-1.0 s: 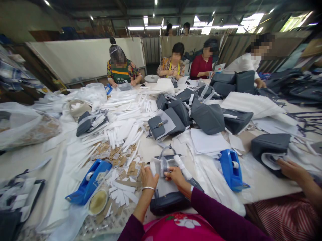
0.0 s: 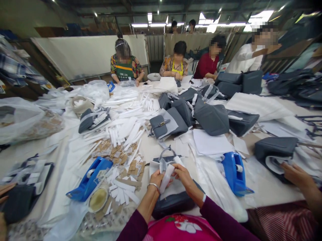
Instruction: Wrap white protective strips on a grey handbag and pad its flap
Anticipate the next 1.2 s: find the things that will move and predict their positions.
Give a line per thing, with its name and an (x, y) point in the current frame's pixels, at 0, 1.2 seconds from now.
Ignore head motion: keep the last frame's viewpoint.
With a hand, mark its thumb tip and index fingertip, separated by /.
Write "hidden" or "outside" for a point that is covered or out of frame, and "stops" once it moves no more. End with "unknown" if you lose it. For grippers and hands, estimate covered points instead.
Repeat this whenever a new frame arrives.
grey handbag with white padding: (172, 191) (167, 184)
white protective strip: (167, 178) (161, 175)
right hand: (172, 171)/(170, 171) (163, 171)/(164, 171)

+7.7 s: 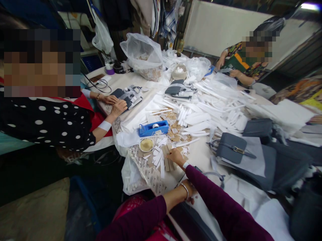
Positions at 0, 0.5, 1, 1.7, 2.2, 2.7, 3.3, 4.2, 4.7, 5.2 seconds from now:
grey handbag with white padding: (199, 211) (199, 211) (199, 211) (199, 211) (199, 211) (199, 211) (206, 221) (205, 222) (205, 224) (207, 224)
white protective strip: hidden hidden hidden (204, 185) (203, 181) (201, 185) (204, 188) (197, 184) (197, 186) (198, 189)
right hand: (167, 156)/(170, 157) (172, 152)/(172, 149) (169, 147)/(170, 147) (238, 231)/(231, 222) (210, 201)/(207, 194) (204, 199)/(204, 193) (215, 203)/(211, 200) (201, 185)/(198, 180) (198, 183)/(197, 184) (208, 195)/(201, 192)

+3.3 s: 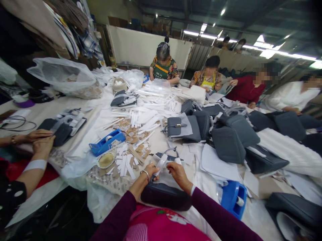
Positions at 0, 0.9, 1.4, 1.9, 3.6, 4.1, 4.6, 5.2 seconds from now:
grey handbag with white padding: (168, 186) (169, 188) (168, 189) (168, 187) (174, 182) (171, 185) (167, 184) (168, 184)
piece of clear tape: hidden hidden hidden hidden (249, 236) (219, 209) (161, 162) (164, 161)
right hand: (170, 170)/(167, 169) (160, 164)/(157, 162) (157, 164)/(157, 165) (163, 167)/(159, 169) (254, 239)/(249, 240) (220, 212)/(220, 220) (162, 165)/(163, 167) (164, 167)/(165, 169)

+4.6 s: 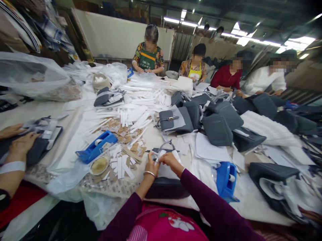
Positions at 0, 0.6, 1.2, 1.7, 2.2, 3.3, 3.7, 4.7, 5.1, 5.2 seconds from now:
left hand: (160, 161)/(154, 155) (162, 161)/(158, 162) (161, 162)/(158, 162) (161, 162)/(159, 161) (159, 158)/(158, 157) (172, 144)/(174, 140) (170, 146)/(170, 144) (130, 144)/(132, 145) unknown
right hand: (160, 161)/(161, 162) (161, 162)/(163, 163) (165, 165)/(166, 160) (161, 162)/(162, 159) unknown

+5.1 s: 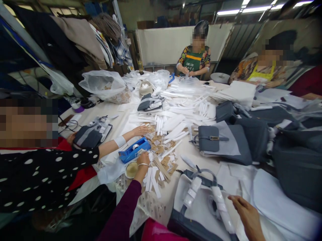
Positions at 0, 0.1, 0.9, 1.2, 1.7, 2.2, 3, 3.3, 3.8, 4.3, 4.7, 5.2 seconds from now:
brown hang tag with string: (156, 147) (155, 146) (147, 139) (152, 145) (183, 203) (192, 225) (187, 230) (183, 235) (198, 213) (217, 221) (215, 215) (231, 224)
right hand: (232, 197)/(231, 200) (233, 197)/(232, 200) (239, 201)/(234, 200) (228, 189)/(219, 182) (192, 193)/(187, 183) (206, 230)/(196, 215) (186, 222)/(184, 205) (190, 211)/(190, 206) (216, 216)/(205, 196) (238, 211)/(226, 185) (237, 205)/(225, 181) (232, 213)/(220, 193)

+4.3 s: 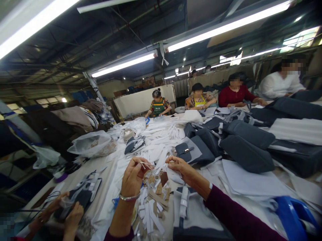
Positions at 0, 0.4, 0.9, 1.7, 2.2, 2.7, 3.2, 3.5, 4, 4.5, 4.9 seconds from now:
brown hang tag with string: (164, 177) (164, 177) (175, 179) (206, 165) (206, 172) (202, 179) (212, 178) (211, 177) (202, 174) (202, 177) (205, 176)
left hand: (142, 163)/(142, 165) (145, 163)/(145, 166) (167, 161)/(166, 161) (191, 155)/(187, 154) unknown
right hand: (169, 168)/(168, 163) (171, 167)/(169, 163) (177, 177)/(175, 173) (206, 162)/(203, 165) (204, 169)/(205, 171) (201, 178)/(201, 179) (209, 173)/(205, 176) (209, 174)/(208, 174) (206, 175)/(207, 176) (203, 178)/(202, 178) (204, 180)/(203, 178)

